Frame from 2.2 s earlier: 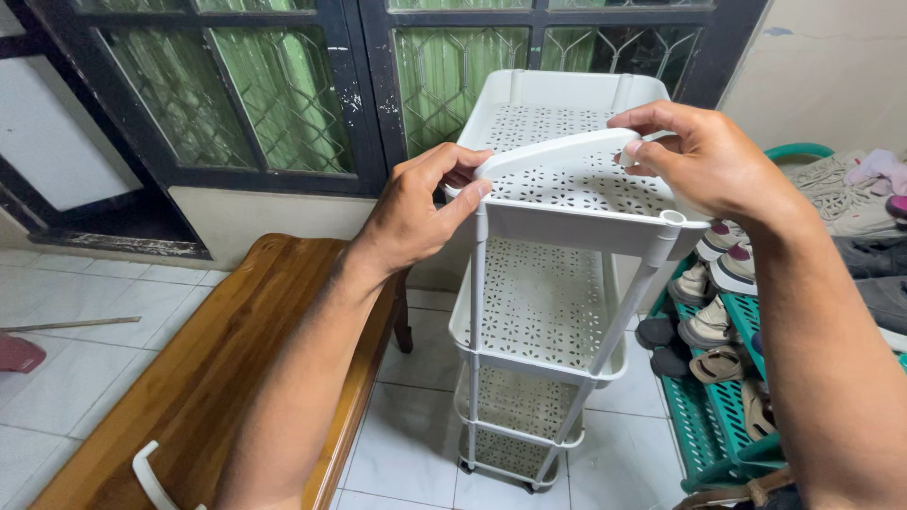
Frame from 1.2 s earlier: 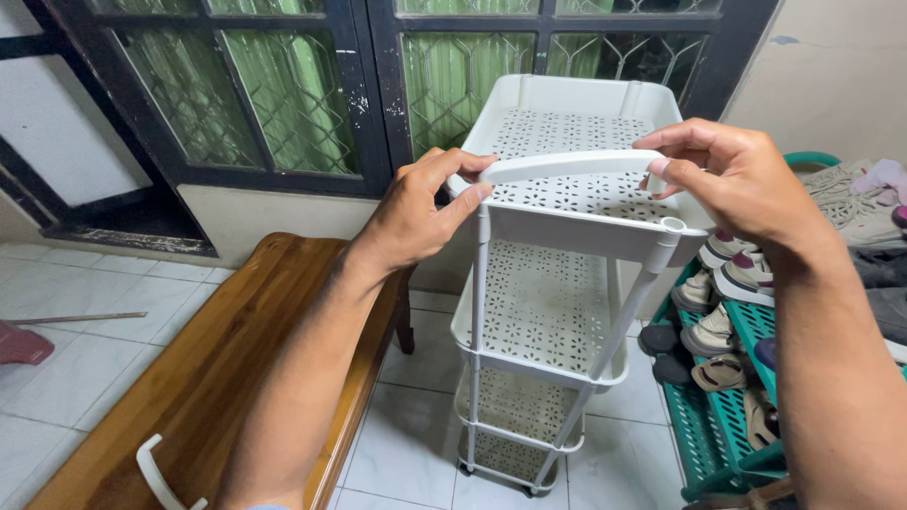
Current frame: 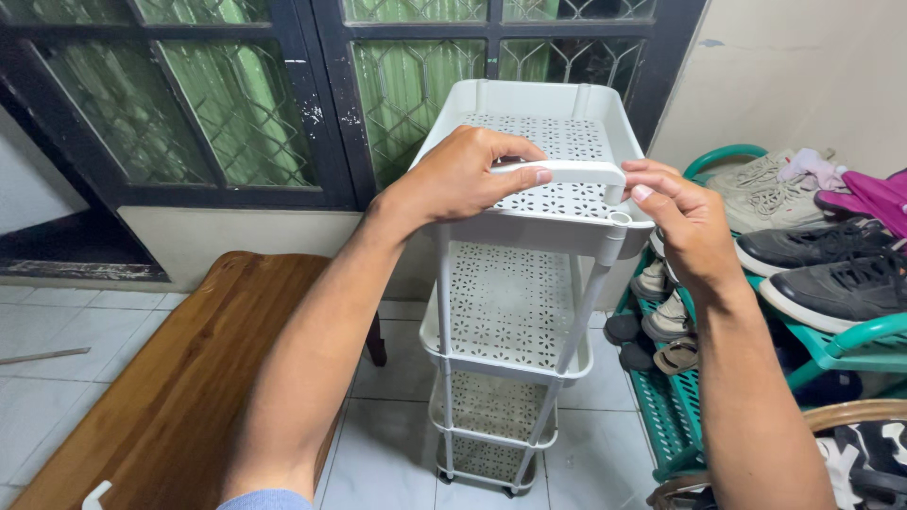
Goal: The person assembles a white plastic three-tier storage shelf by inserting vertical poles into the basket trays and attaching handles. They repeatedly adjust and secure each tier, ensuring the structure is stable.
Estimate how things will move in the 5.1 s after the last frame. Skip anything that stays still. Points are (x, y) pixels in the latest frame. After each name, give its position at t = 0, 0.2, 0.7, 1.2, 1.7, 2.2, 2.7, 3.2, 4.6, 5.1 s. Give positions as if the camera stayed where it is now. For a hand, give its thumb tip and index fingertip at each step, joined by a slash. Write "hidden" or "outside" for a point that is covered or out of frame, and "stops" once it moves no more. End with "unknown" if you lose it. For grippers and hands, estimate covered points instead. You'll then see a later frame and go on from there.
white plastic U-shaped handle: (544, 171) (549, 170) (557, 174) (556, 167) (544, 160) (542, 156) (538, 167) (530, 175) (509, 166) (509, 169)
left hand: (545, 177)/(545, 168) (546, 176)/(551, 162) (541, 184)/(549, 172) (553, 207)/(557, 153) (587, 203)/(620, 159) (585, 205)/(622, 167) (504, 247)/(481, 151) (475, 244)/(445, 163) (485, 241)/(454, 158) (486, 243)/(453, 162)
right hand: (639, 195)/(620, 191) (638, 193)/(616, 191) (642, 190)/(623, 206) (659, 182)/(622, 199) (667, 183)/(634, 212) (669, 182)/(642, 213) (670, 180)/(649, 219) (666, 185)/(640, 214) (552, 248)/(622, 168) (560, 239)/(621, 170)

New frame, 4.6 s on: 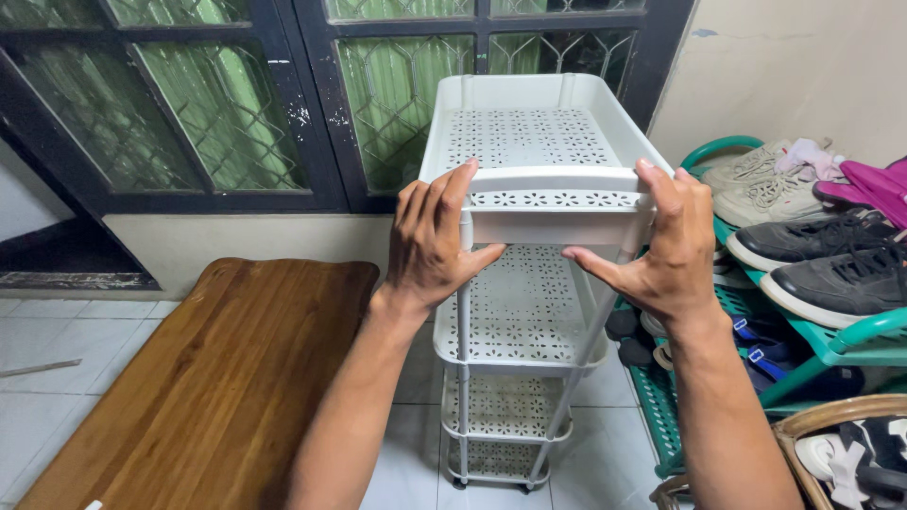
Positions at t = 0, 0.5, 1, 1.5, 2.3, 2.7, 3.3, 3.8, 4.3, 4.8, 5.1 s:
white plastic U-shaped handle: (553, 177) (553, 180) (550, 185) (550, 181) (549, 179) (552, 180) (560, 183) (708, 171) stops
left hand: (498, 247)/(469, 164) (499, 249)/(468, 168) (499, 233)/(515, 176) (510, 209)/(535, 162) (472, 199)/(461, 190) (477, 197)/(468, 191) (468, 201)/(459, 190) (476, 329)/(469, 306) (513, 339)/(504, 349) (618, 383)/(598, 354) (585, 361)/(574, 323)
right hand: (569, 252)/(647, 169) (576, 242)/(643, 171) (577, 246)/(618, 182) (566, 213)/(592, 168) (547, 226)/(635, 157) (547, 229)/(633, 159) (561, 233)/(652, 183) (583, 330)/(587, 309) (620, 317)/(612, 307) (664, 268)/(653, 273) (663, 270)/(661, 265)

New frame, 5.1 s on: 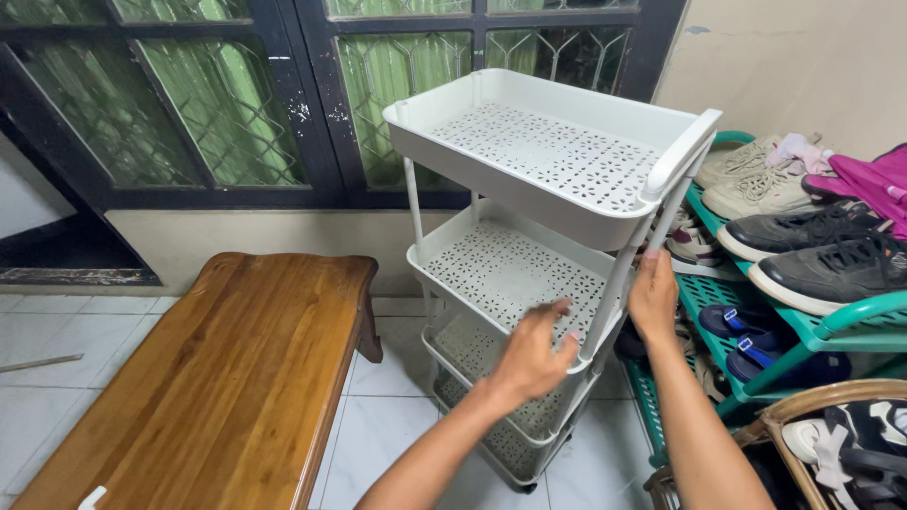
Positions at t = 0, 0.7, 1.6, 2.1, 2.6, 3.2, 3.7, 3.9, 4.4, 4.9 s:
white plastic tiered storage cart: (522, 269) (524, 271) (522, 254) (526, 252) (519, 249) (508, 251) (504, 253) (507, 259) (512, 259) (508, 250)
left hand: (573, 333)/(564, 299) (427, 240)/(421, 228) (428, 269)/(421, 267) (432, 271)/(429, 267) (448, 306)/(440, 303) (531, 365)/(524, 332) (518, 362)/(516, 322) (502, 344)/(505, 321) (446, 280)/(437, 276) (460, 305)/(451, 304)
right hand: (653, 254)/(651, 251) (582, 356)/(610, 322) (625, 292)/(621, 273) (510, 345)/(555, 312) (530, 316)/(575, 303) (579, 281)/(586, 266) (536, 319)/(537, 303) (538, 315)/(534, 321) (527, 327)/(544, 335) (550, 312)/(560, 313)

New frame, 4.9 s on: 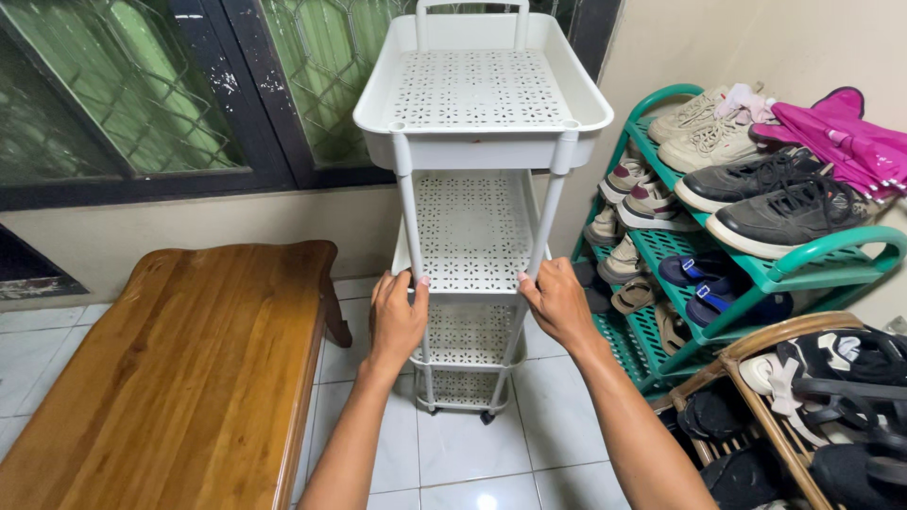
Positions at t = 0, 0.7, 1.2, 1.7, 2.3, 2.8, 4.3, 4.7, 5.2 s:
white plastic U-shaped handle: hidden hidden hidden outside (206, 409) (450, 355) hidden hidden hidden
left hand: (426, 281)/(417, 281) (416, 304)/(401, 278) (147, 459)/(112, 468) (127, 492)/(104, 495) (200, 440)/(189, 416) (426, 381)/(439, 356) unknown
right hand: (519, 279)/(528, 278) (530, 270)/(541, 270) (527, 278)/(535, 274) (528, 301)/(558, 283) (477, 355)/(484, 333) (468, 365)/(462, 351) (585, 103)/(589, 113) (596, 97)/(590, 109) (601, 96)/(589, 103)

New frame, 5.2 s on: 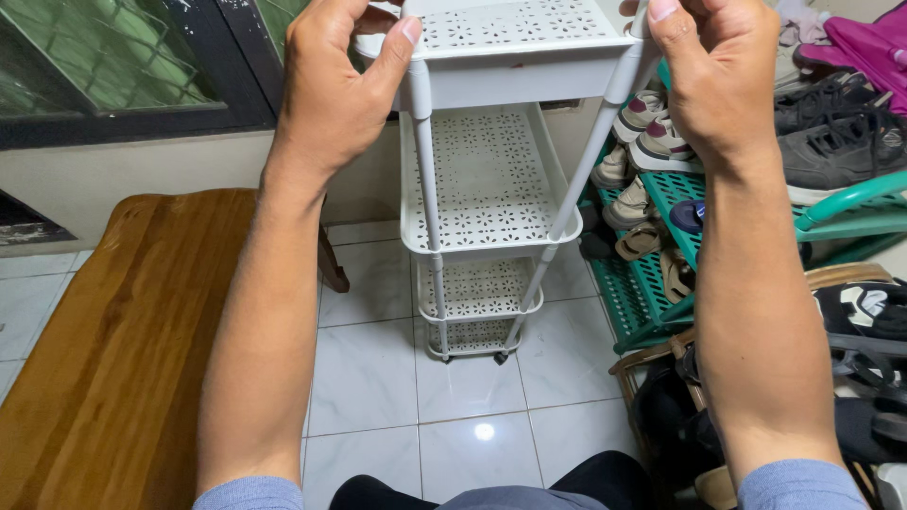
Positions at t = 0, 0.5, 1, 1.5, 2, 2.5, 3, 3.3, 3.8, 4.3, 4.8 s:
left hand: (410, 27)/(405, 7) (407, 26)/outside (415, 31)/outside (414, 37)/outside (411, 37)/outside (450, 103)/outside (446, 72)/outside (445, 72)/outside (450, 67)/outside (457, 64)/outside (456, 67)/outside
right hand: (658, 0)/(638, 11) (657, 5)/outside outside outside (671, 19)/outside (667, 23)/outside (665, 30)/outside (662, 29)/outside (662, 28)/outside (663, 21)/outside (658, 6)/outside

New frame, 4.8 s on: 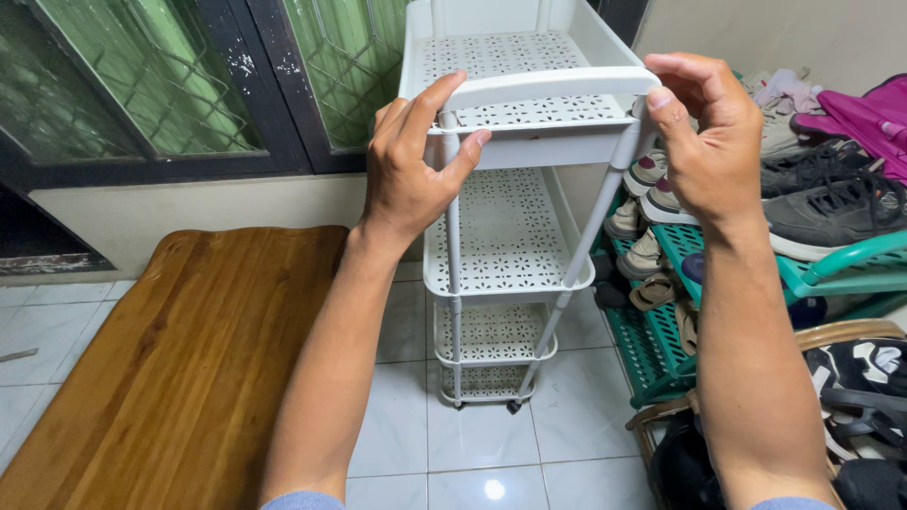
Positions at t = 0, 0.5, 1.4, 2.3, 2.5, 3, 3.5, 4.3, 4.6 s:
right hand: (652, 92)/(656, 72) (651, 89)/(652, 72) (648, 109)/(648, 74) (603, 132)/(651, 80) (600, 133)/(648, 78) (595, 135)/(643, 79) stops

